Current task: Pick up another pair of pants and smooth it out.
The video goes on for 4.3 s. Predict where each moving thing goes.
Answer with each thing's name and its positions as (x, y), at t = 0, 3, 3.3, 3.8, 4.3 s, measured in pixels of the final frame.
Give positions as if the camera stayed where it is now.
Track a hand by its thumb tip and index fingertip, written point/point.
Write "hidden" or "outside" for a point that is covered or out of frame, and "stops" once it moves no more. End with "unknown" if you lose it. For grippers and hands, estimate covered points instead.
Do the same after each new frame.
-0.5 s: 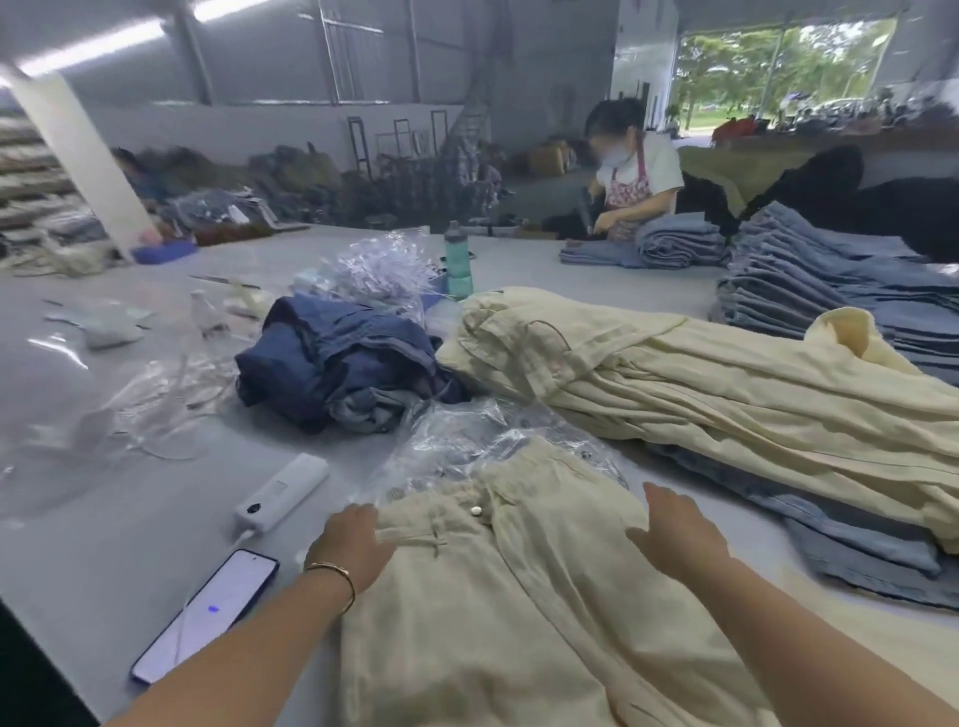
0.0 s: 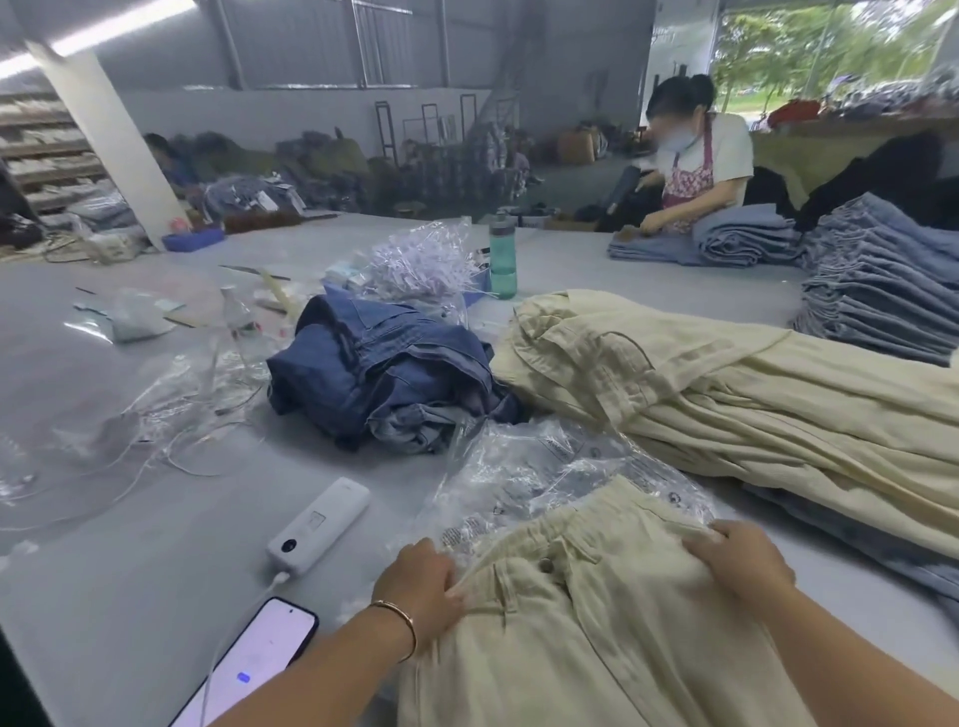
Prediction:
cream pants: (592, 630) hidden outside outside outside

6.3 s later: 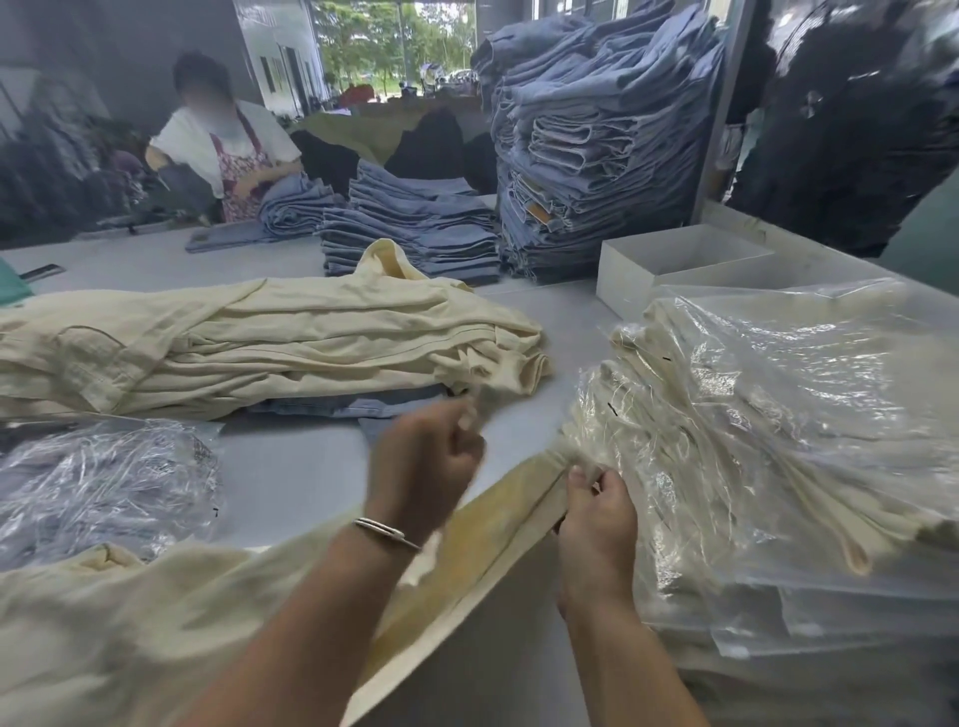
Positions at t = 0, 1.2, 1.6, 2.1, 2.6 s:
cream pants: (225, 622) (239, 595) (245, 607) (238, 619) (368, 610)
left hand: (471, 429)/(458, 451) (476, 482)/(455, 499) (452, 468)/(474, 511) (467, 467)/(470, 507) (461, 393)/(467, 398)
right hand: (575, 462)/(563, 477) (483, 550)/(485, 522) (505, 485)/(500, 490) (477, 480)/(479, 483) (506, 543)/(522, 501)

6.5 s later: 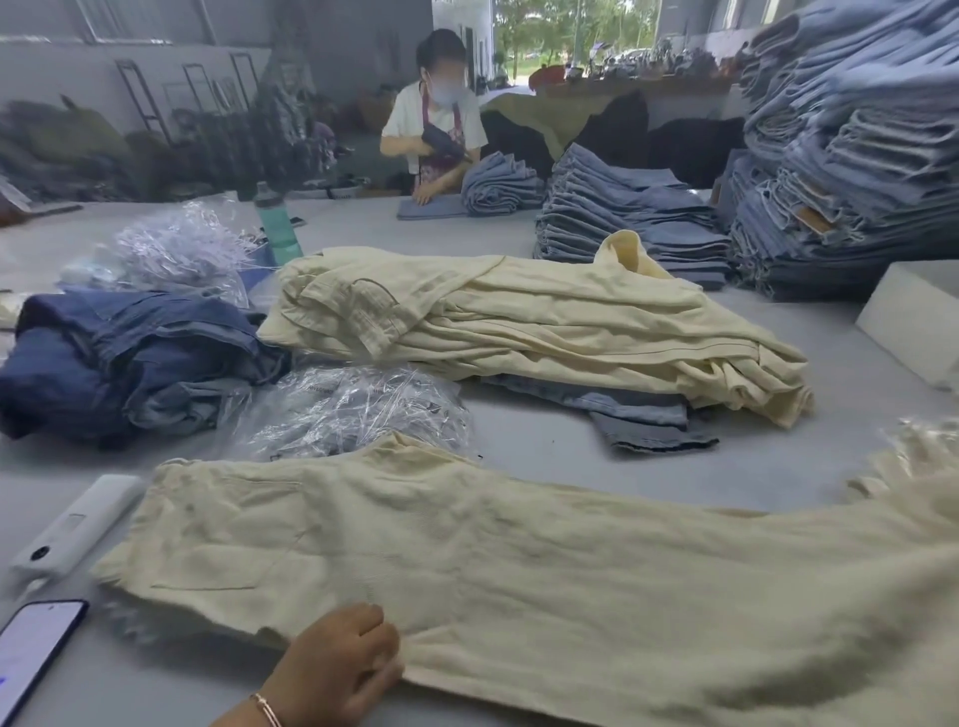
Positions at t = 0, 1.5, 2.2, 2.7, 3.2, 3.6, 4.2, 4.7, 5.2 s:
cream pants: hidden (560, 524) (417, 544) (395, 552) (424, 543) (525, 597) (516, 589) (466, 575) (510, 604)

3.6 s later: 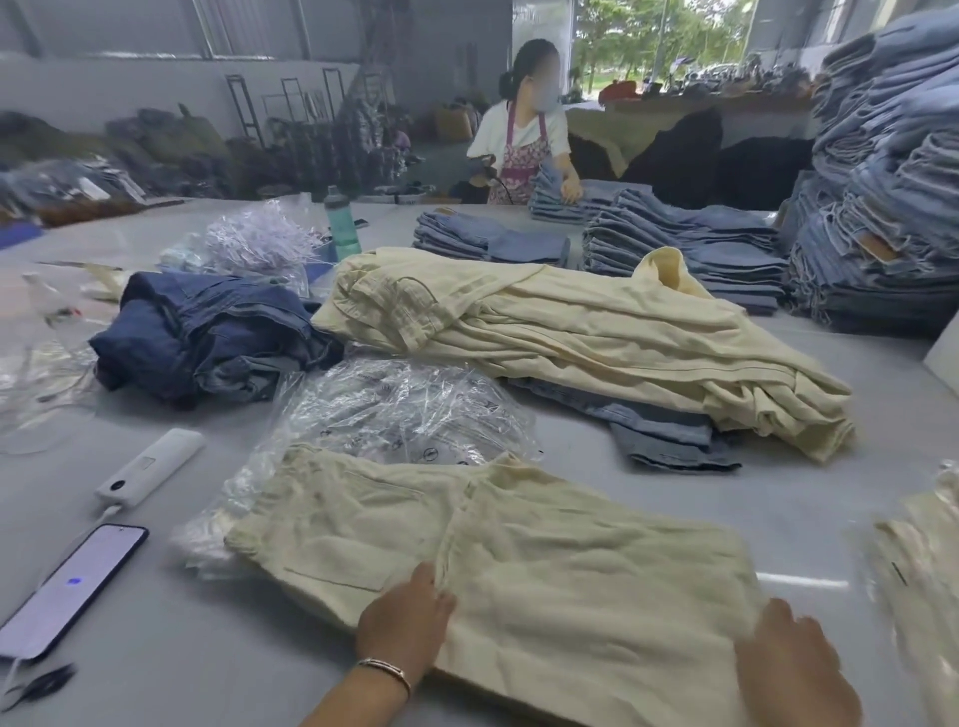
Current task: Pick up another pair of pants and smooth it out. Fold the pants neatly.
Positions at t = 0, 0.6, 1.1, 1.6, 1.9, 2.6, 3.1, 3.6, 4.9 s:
cream pants: (509, 577) (503, 570) (459, 551) (491, 578) (519, 580) (641, 630) (627, 651) (614, 628) (469, 532)
left hand: (454, 578)/(436, 577) (448, 567)/(427, 566) (284, 557)/(267, 581) (321, 522)/(314, 522) (451, 525)/(445, 479) (543, 583)/(495, 566) (536, 646)/(462, 588) (526, 594)/(505, 533) (273, 556)/(249, 562)
right hand: (747, 616)/(762, 607) (555, 633)/(581, 572) (434, 585)/(462, 532) (464, 554)/(483, 524) (613, 506)/(581, 506) (739, 675)/(776, 600) (597, 589)/(611, 533) (600, 601)/(620, 537) (309, 562)/(308, 534)

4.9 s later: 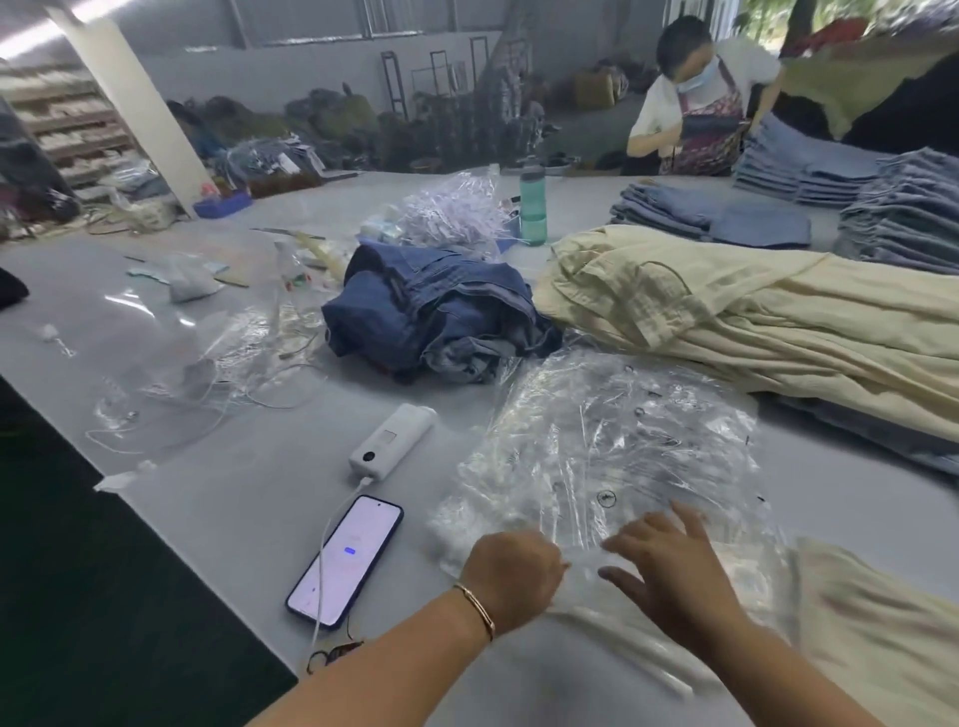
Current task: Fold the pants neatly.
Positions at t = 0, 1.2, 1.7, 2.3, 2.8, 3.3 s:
cream pants: (884, 637) outside outside outside outside outside
clear plastic zip bag: (614, 495) (684, 554) (711, 554) (701, 547) (742, 566) (715, 521)
left hand: (562, 582)/(537, 583) (727, 627)/(686, 659) (666, 568)/(691, 630) (654, 598)/(679, 658) (754, 646)/(738, 614) (756, 572)/(733, 621)
right hand: (609, 601)/(610, 568) outside outside outside outside outside

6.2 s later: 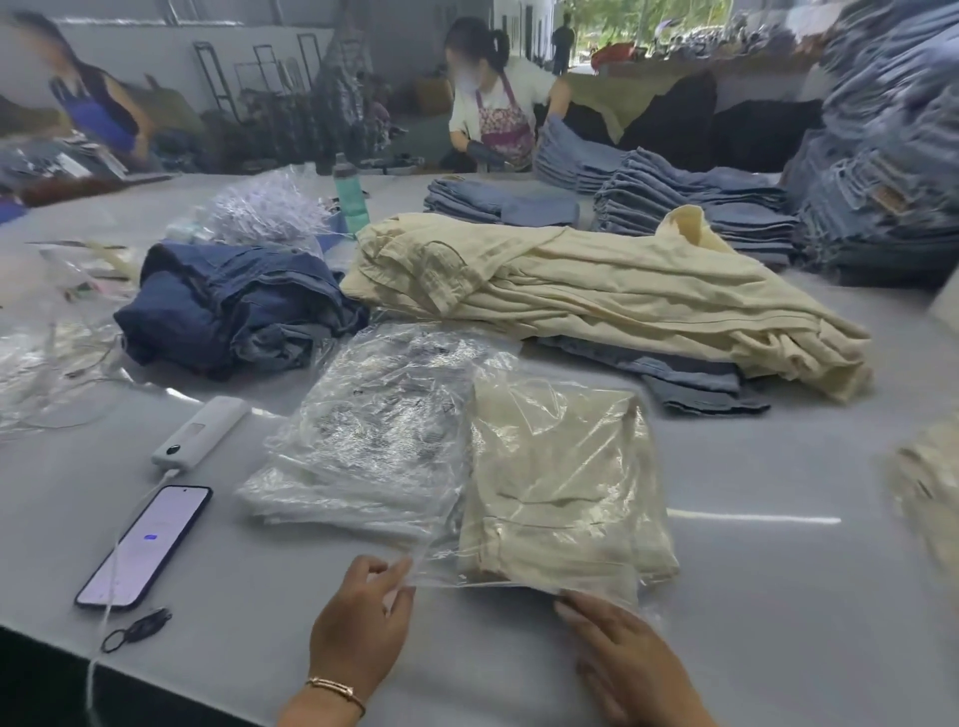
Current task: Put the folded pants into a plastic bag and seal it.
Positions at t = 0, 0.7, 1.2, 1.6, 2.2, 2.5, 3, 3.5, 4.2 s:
cream pants: (562, 480) (582, 490) (565, 512) (557, 520) (554, 523) (548, 525) (551, 522) (610, 552) outside
clear plastic zip bag: (547, 487) (573, 500) (557, 528) (549, 536) (548, 539) (536, 539) (539, 535) (595, 543) outside
left hand: (410, 592)/(416, 563) (415, 551)/(420, 519) (403, 630)/(400, 625) (404, 634)/(390, 645) (398, 626)/(388, 642) (367, 616)/(359, 631) (430, 552)/(421, 559) (562, 530)/(568, 543) outside
right hand: (571, 634)/(562, 609) (736, 601)/(727, 599) (735, 686)/(746, 664) (471, 682)/(478, 703) (419, 635)/(414, 650) (631, 668)/(629, 679) (667, 568)/(724, 578) (687, 581)/(702, 572) unknown

